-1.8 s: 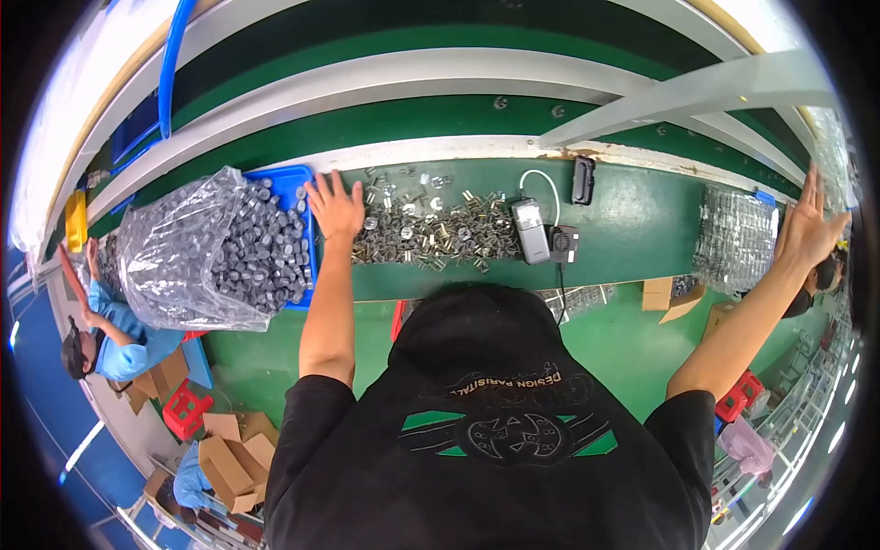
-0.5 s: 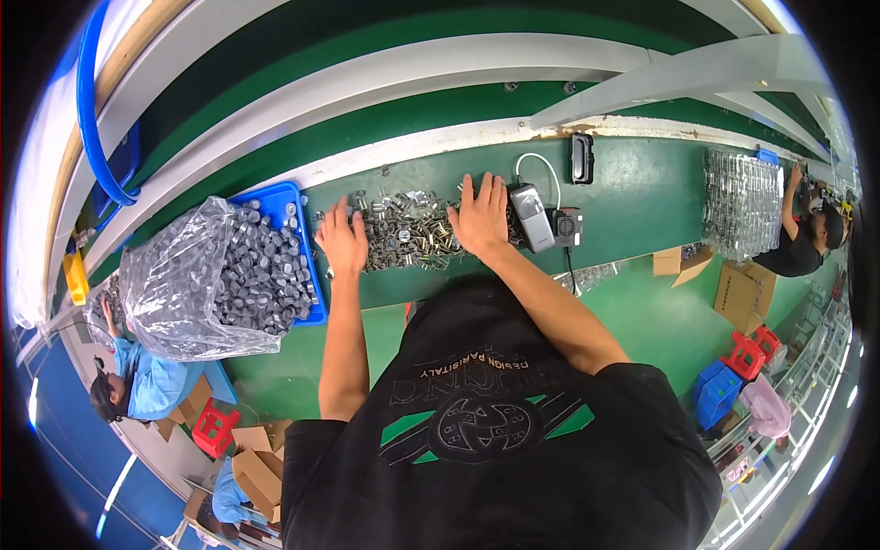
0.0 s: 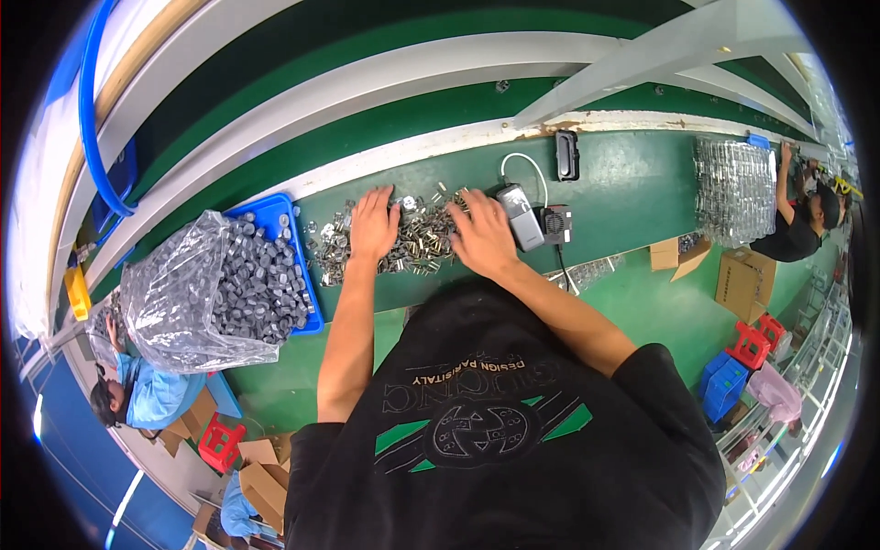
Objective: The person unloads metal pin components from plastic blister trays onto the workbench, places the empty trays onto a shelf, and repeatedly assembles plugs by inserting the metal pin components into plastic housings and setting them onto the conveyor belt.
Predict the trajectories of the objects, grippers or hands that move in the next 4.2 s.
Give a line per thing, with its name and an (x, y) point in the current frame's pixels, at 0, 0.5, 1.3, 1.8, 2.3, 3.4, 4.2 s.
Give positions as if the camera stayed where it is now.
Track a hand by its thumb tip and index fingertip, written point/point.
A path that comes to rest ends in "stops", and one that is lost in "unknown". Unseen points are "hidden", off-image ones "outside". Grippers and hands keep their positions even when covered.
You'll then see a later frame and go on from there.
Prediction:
silver power bank: (521, 217) (527, 200) (541, 199) stops
pile of metal pin components: (410, 234) (416, 230) (405, 229) (390, 232) (393, 223) (388, 204) (382, 206)
left hand: (396, 208)/(385, 185) (395, 251)/(392, 229) (439, 217)/(439, 206) (393, 275)/(399, 271) (330, 276)/(326, 276) (379, 267)/(379, 269) (401, 256)/(391, 237)
right hand: (455, 238)/(452, 203) (515, 216)/(537, 181) (470, 237)/(505, 203) (430, 206)/(439, 180) (486, 235)/(497, 232) (487, 228)/(490, 231) (496, 246)/(508, 234)

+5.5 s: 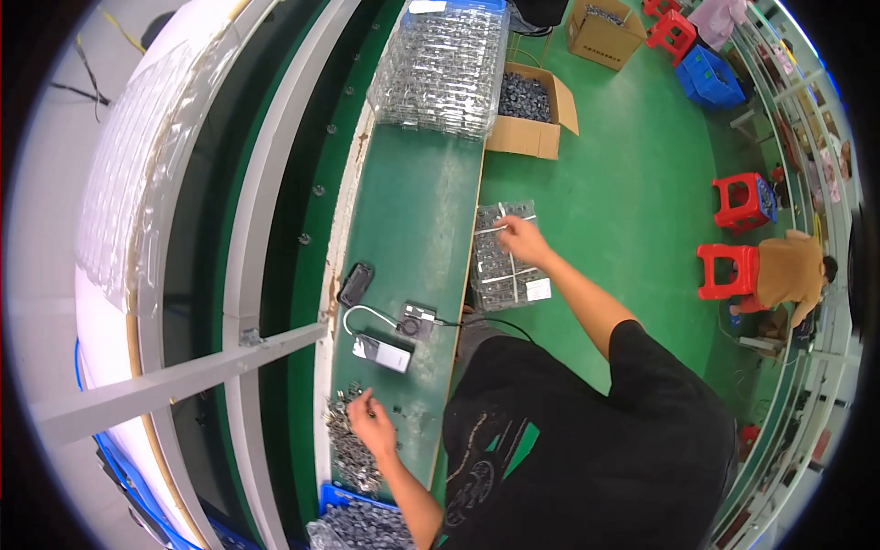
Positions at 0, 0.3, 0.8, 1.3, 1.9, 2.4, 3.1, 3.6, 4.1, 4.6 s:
clear blister tray with white label: (443, 69) (443, 69) (444, 73) (427, 48) (416, 133) (408, 171) (403, 183) (441, 241) (430, 272) (399, 257)
left hand: (374, 403)/(370, 393) (413, 371)/(414, 361) (411, 183)/(387, 173) (402, 114)/(371, 122) (398, 208)/(360, 202) (390, 253)/(350, 232) (370, 267)/(335, 243) (411, 331)/(392, 316) (410, 348)/(390, 331) (359, 339)/(339, 316)
right hand: (501, 239)/(496, 232) (512, 176)/(515, 166) (502, 81)/(514, 86) (494, 64)/(494, 59) (530, 130)/(540, 120) (495, 125)/(478, 117) (486, 130)/(489, 124) (384, 327)/(376, 326) (367, 451)/(356, 442) (533, 104)/(534, 99)

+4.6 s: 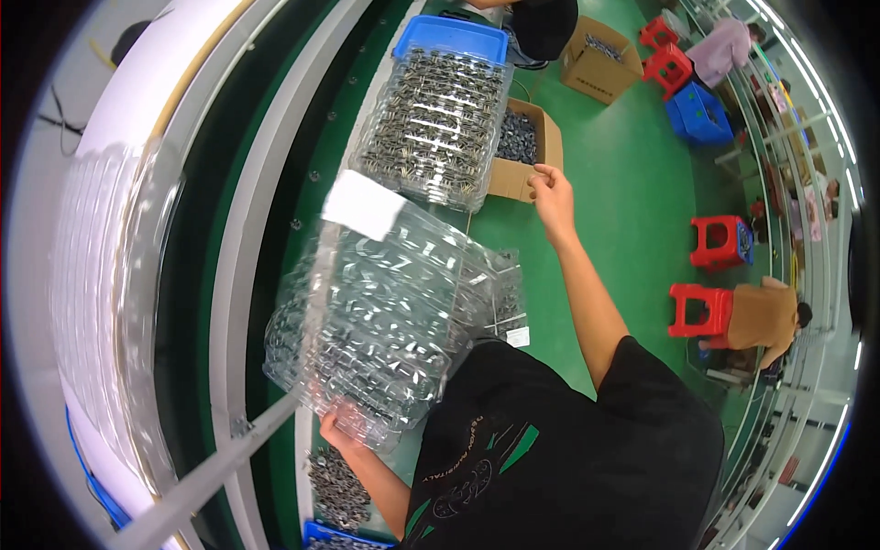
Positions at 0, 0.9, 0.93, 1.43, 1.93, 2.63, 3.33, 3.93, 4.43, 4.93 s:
clear blister tray with white label: (374, 313) (405, 330) (397, 335) stops
clear blister tray for metal pins: (433, 126) (443, 139) (447, 140) (431, 127) (432, 128) (425, 210) (365, 436) (276, 308) (225, 286) (216, 269)
left hand: (338, 410)/(316, 381) (355, 307)/(330, 283) (373, 284)/(348, 261) (430, 205)/(402, 200) (425, 181)/(410, 190) (389, 288)/(375, 287) (360, 509)/(345, 498) (221, 423)/(214, 407) (173, 370)/(171, 372) (326, 365)/(299, 358)
right hand: (527, 177)/(529, 169) (488, 58)/(493, 52) (484, 58)/(490, 52) (476, 52)/(486, 56) (488, 50)/(500, 56) (497, 88)/(499, 94) (381, 295)/(390, 285) (304, 127)/(325, 118) (239, 149)/(235, 139) (465, 248)/(475, 233)

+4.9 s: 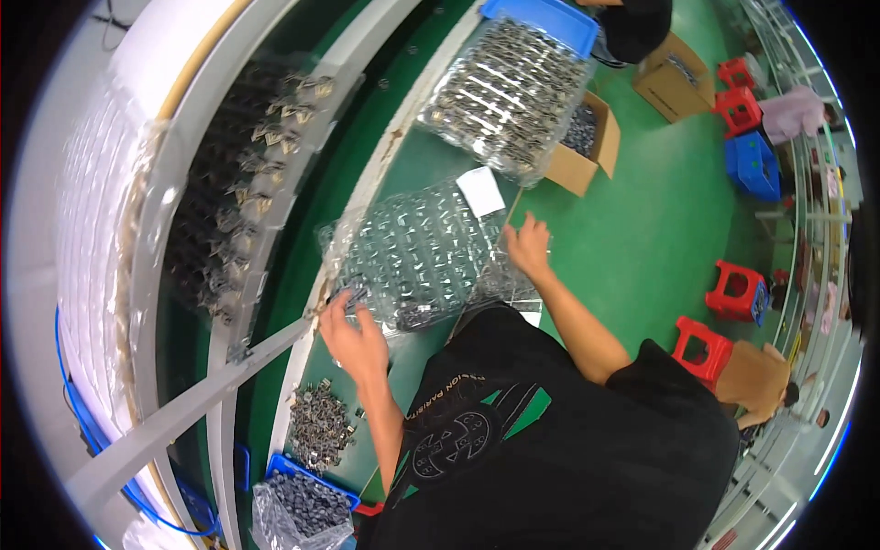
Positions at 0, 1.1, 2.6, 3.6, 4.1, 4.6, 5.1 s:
clear blister tray with white label: (415, 254) (504, 94) (507, 77) stops
clear blister tray for metal pins: (247, 186) (247, 186) (286, 227) (383, 439) (413, 472) (402, 464) (400, 457)
left hand: (345, 307)/(319, 294) (459, 198)/(451, 195) (235, 344)/(253, 324) (363, 505)/(356, 483) (402, 536)/(399, 521) (374, 513)/(379, 498) (354, 485)/(361, 472)
right hand: (509, 222)/(522, 210) (581, 61)/(586, 59) (281, 77)/(278, 68) (415, 335)/(426, 324) (411, 402)/(423, 394) (404, 397)/(415, 373) (400, 398)/(401, 374)

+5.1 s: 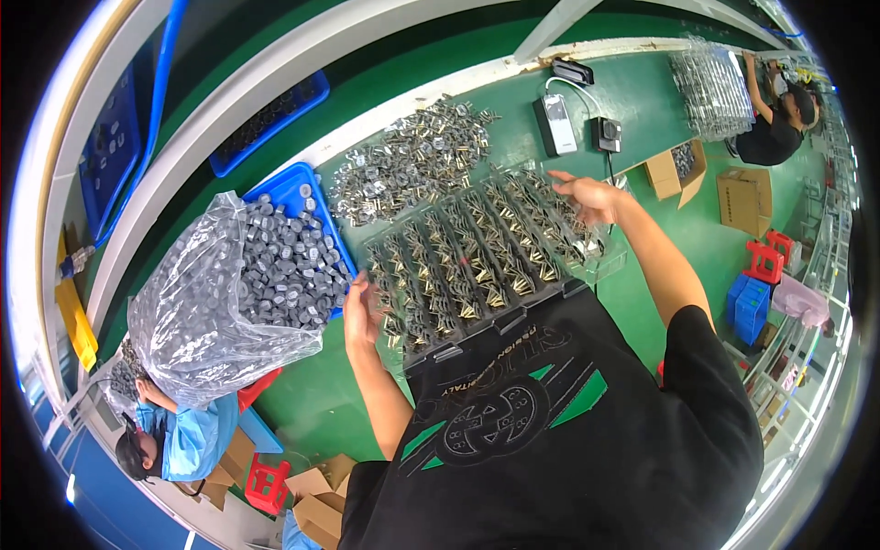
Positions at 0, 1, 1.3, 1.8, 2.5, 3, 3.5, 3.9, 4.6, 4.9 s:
clear blister tray for metal pins: (481, 261) (467, 256) (471, 258) (474, 250) (488, 272) (487, 273) (489, 270) (492, 266) (493, 261) (497, 274)
left hand: (363, 280)/(370, 274) (340, 275)/(345, 262) (344, 271)/(346, 261) (348, 265)/(355, 267) (346, 271)/(354, 270) (345, 281)/(347, 275) (351, 271)/(355, 268) (343, 266)/(344, 262) (336, 260)/(329, 256) (334, 259)/(333, 253)
right hand: (555, 187)/(551, 173) (548, 178)/(541, 176) (546, 180)/(542, 181) (542, 161)/(546, 171) (539, 162)/(539, 169) (546, 168)/(537, 167) (558, 156)/(551, 161) (560, 160)/(553, 164) (567, 150)/(559, 149) (582, 152)/(572, 153)

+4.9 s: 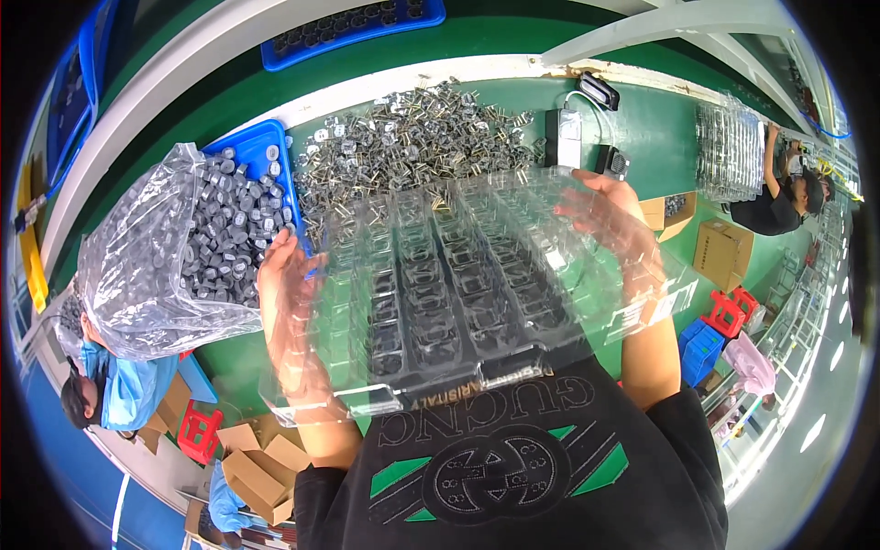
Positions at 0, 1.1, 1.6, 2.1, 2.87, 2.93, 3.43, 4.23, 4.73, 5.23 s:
clear blister tray for metal pins: (461, 289) (465, 279) (575, 284) (683, 262) (743, 177) (749, 201) (800, 308) hidden hidden hidden
pile of metal pin components: (413, 148) (413, 148) (413, 148) (413, 148) (413, 148) (413, 148) (413, 148) (409, 151) (459, 143) hidden
left hand: (290, 236)/(291, 227) (299, 235)/(300, 221) (306, 203)/(322, 192) (339, 235)/(319, 237) (437, 224)/(439, 226) (453, 227)/(454, 230) (475, 207)/(469, 207) (424, 100)/(419, 90) (461, 165)/(470, 159) (579, 162)/(577, 157)
right hand: (586, 184)/(574, 178) (586, 188)/(570, 191) (692, 232)/(671, 199) (711, 343)/(705, 328) (743, 312)/(750, 292) (743, 329)/(750, 304) (804, 278)/(812, 261) unknown

